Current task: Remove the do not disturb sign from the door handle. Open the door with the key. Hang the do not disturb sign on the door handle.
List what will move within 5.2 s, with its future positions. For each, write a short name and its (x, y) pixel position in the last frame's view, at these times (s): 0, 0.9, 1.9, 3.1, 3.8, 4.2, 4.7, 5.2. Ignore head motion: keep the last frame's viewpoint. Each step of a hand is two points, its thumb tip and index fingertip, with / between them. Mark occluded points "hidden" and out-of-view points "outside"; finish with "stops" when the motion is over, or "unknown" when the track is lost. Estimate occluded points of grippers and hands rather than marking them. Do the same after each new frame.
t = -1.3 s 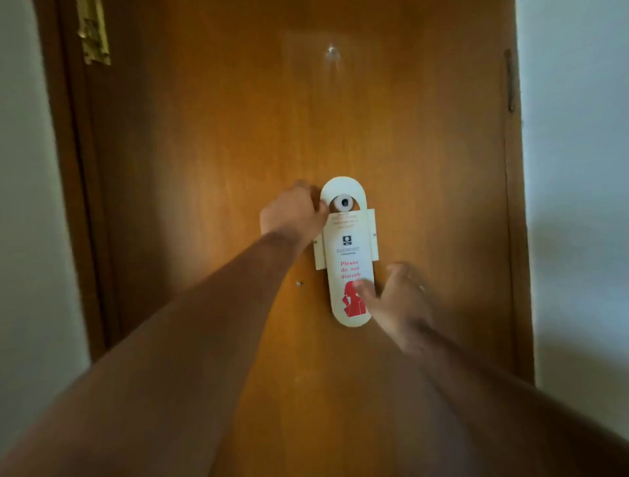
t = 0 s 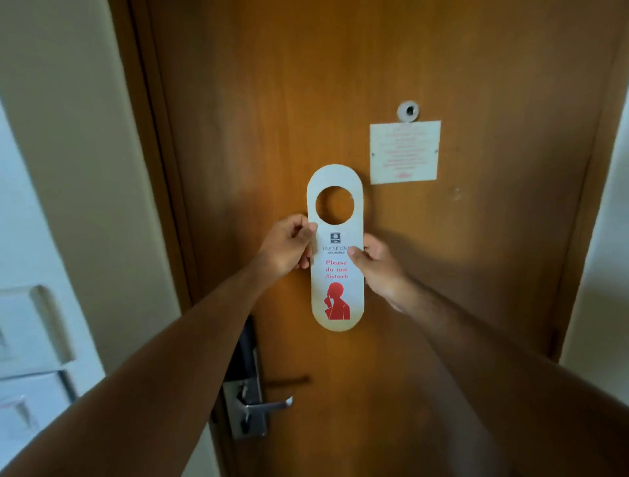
white do not disturb sign: (336, 250) (291, 314) (325, 436) hidden hidden hidden hidden outside
brown wooden door: (378, 221) (354, 257) (357, 265) outside hidden hidden outside outside
left hand: (316, 224)/(313, 240) (281, 415)/(286, 409) (302, 475)/(299, 473) outside unknown
right hand: (347, 246)/(340, 242) (301, 316)/(304, 310) (345, 438)/(343, 419) unknown

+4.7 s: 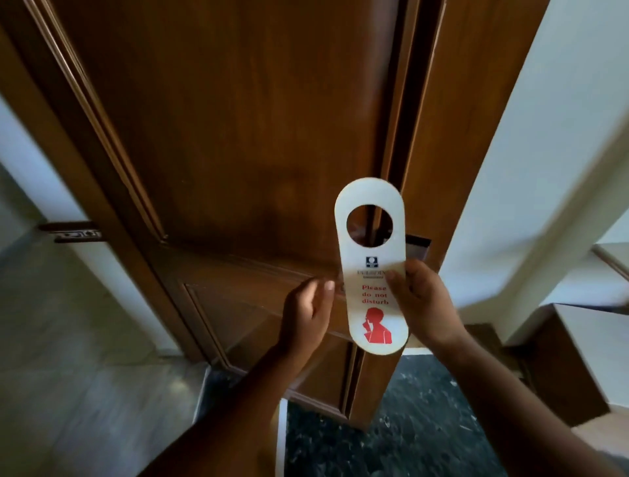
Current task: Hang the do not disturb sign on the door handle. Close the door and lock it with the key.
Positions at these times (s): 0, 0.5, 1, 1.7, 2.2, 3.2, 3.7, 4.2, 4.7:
white do not disturb sign: (372, 268) (331, 325) (367, 337) (385, 315) (386, 311) (386, 311) (386, 311) (386, 311) hidden
brown wooden door: (270, 182) (270, 182) (270, 182) (270, 182) (270, 182) (277, 169) (268, 185) (164, 233) outside
left hand: (333, 283)/(344, 293) (315, 302)/(329, 328) (358, 306)/(369, 333) (370, 317)/(360, 317) (351, 336)/(345, 327) (400, 295)/(371, 305) (374, 340)/(347, 349) outside/(209, 444) unknown
right hand: (388, 273)/(383, 273) (344, 316)/(336, 316) (382, 330)/(375, 330) (394, 321)/(390, 326) (405, 336)/(402, 337) (387, 222)/(361, 185) (365, 268)/(333, 226) outside outside

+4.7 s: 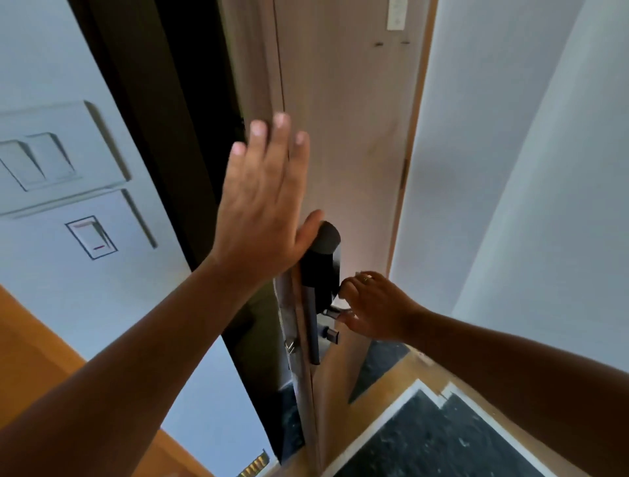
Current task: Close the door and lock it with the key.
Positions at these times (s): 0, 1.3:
brown wooden door: (339, 167) (268, 159)
left hand: (320, 201)/(287, 129) (216, 158)/(173, 102)
right hand: (339, 313)/(346, 296) (223, 252)/(236, 257)

